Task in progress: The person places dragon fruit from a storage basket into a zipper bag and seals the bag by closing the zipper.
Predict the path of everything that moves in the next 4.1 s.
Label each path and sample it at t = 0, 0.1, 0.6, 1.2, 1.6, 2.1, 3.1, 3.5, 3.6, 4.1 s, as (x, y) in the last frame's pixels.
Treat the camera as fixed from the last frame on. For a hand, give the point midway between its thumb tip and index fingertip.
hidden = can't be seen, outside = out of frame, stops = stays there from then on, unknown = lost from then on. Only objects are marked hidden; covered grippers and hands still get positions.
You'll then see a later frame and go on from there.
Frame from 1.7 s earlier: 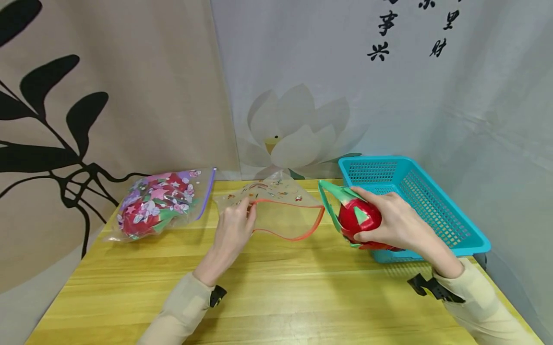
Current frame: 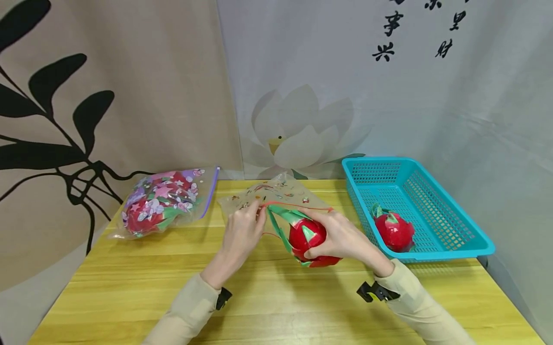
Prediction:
clear cartoon-print bag with orange zipper: (275, 196) (275, 196) (264, 201) (257, 205) stops
red dragon fruit with green leaves: (308, 240) (308, 240) (310, 231) (305, 226) (303, 222) (293, 230) (285, 237) stops
left hand: (260, 210) (260, 211) (262, 221) (265, 226) (268, 226) (268, 225) (266, 231) stops
right hand: (295, 229) (295, 228) (301, 219) (298, 212) (297, 209) (285, 219) (279, 234) (279, 245) (279, 245) (279, 237)

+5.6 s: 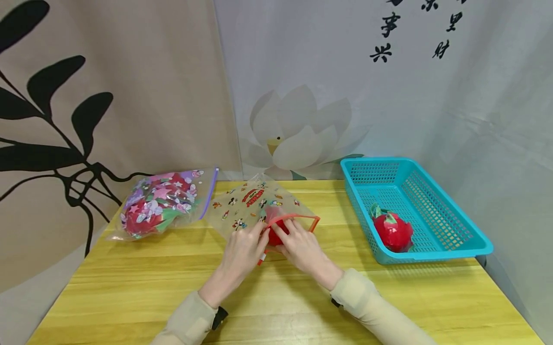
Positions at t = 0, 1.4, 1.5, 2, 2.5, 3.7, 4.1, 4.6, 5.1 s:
red dragon fruit with green leaves: (276, 225) (270, 212) (270, 212) (269, 209) (268, 206) (268, 203) stops
right hand: (268, 235) (266, 226) (267, 226) (264, 219) (263, 211) (269, 208) (269, 208) (281, 222) (271, 211)

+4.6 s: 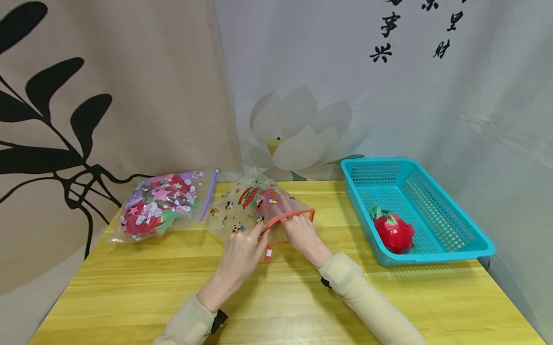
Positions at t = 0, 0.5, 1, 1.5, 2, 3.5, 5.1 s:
red dragon fruit with green leaves: (268, 203) (267, 202) (264, 201) (261, 199) (261, 197) (257, 197) hidden
right hand: (281, 223) (271, 212) (267, 208) (261, 203) (259, 200) (256, 203) unknown

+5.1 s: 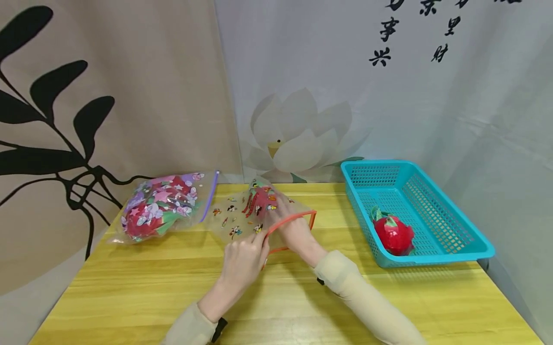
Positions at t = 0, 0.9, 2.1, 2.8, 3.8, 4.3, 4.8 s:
red dragon fruit with green leaves: (393, 234) (393, 234) (393, 235) (394, 234) (388, 222) (379, 202) (345, 223)

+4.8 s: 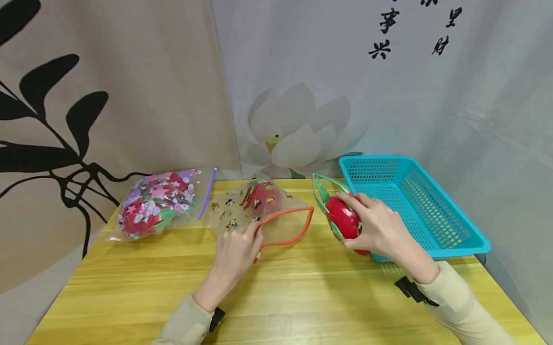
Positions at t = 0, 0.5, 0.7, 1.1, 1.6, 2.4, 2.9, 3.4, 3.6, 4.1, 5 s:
red dragon fruit with green leaves: (345, 219) (322, 243) (316, 246) (313, 246) (305, 247) (281, 235) (278, 240) (278, 245) (278, 246) (275, 237) (268, 239)
left hand: (253, 228) (250, 224) (248, 222) (243, 219) (243, 222) (247, 225) (246, 224) (245, 223) (245, 224) (246, 230) (246, 239)
right hand: (336, 215) (313, 246) (307, 250) (305, 253) (297, 253) (274, 238) (270, 242) (270, 244) (269, 244) (265, 231) (257, 229)

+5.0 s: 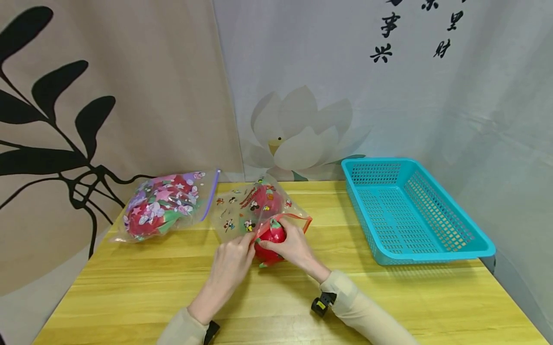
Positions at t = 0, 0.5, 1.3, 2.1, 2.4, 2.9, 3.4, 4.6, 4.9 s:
red dragon fruit with green leaves: (270, 241) (269, 243) (266, 245) (270, 239) (266, 238) (256, 232) (249, 233) (239, 225) (239, 225)
right hand: (259, 230) (261, 241) (261, 245) (265, 237) (266, 233) (252, 233) (250, 236) (244, 232) (246, 232)

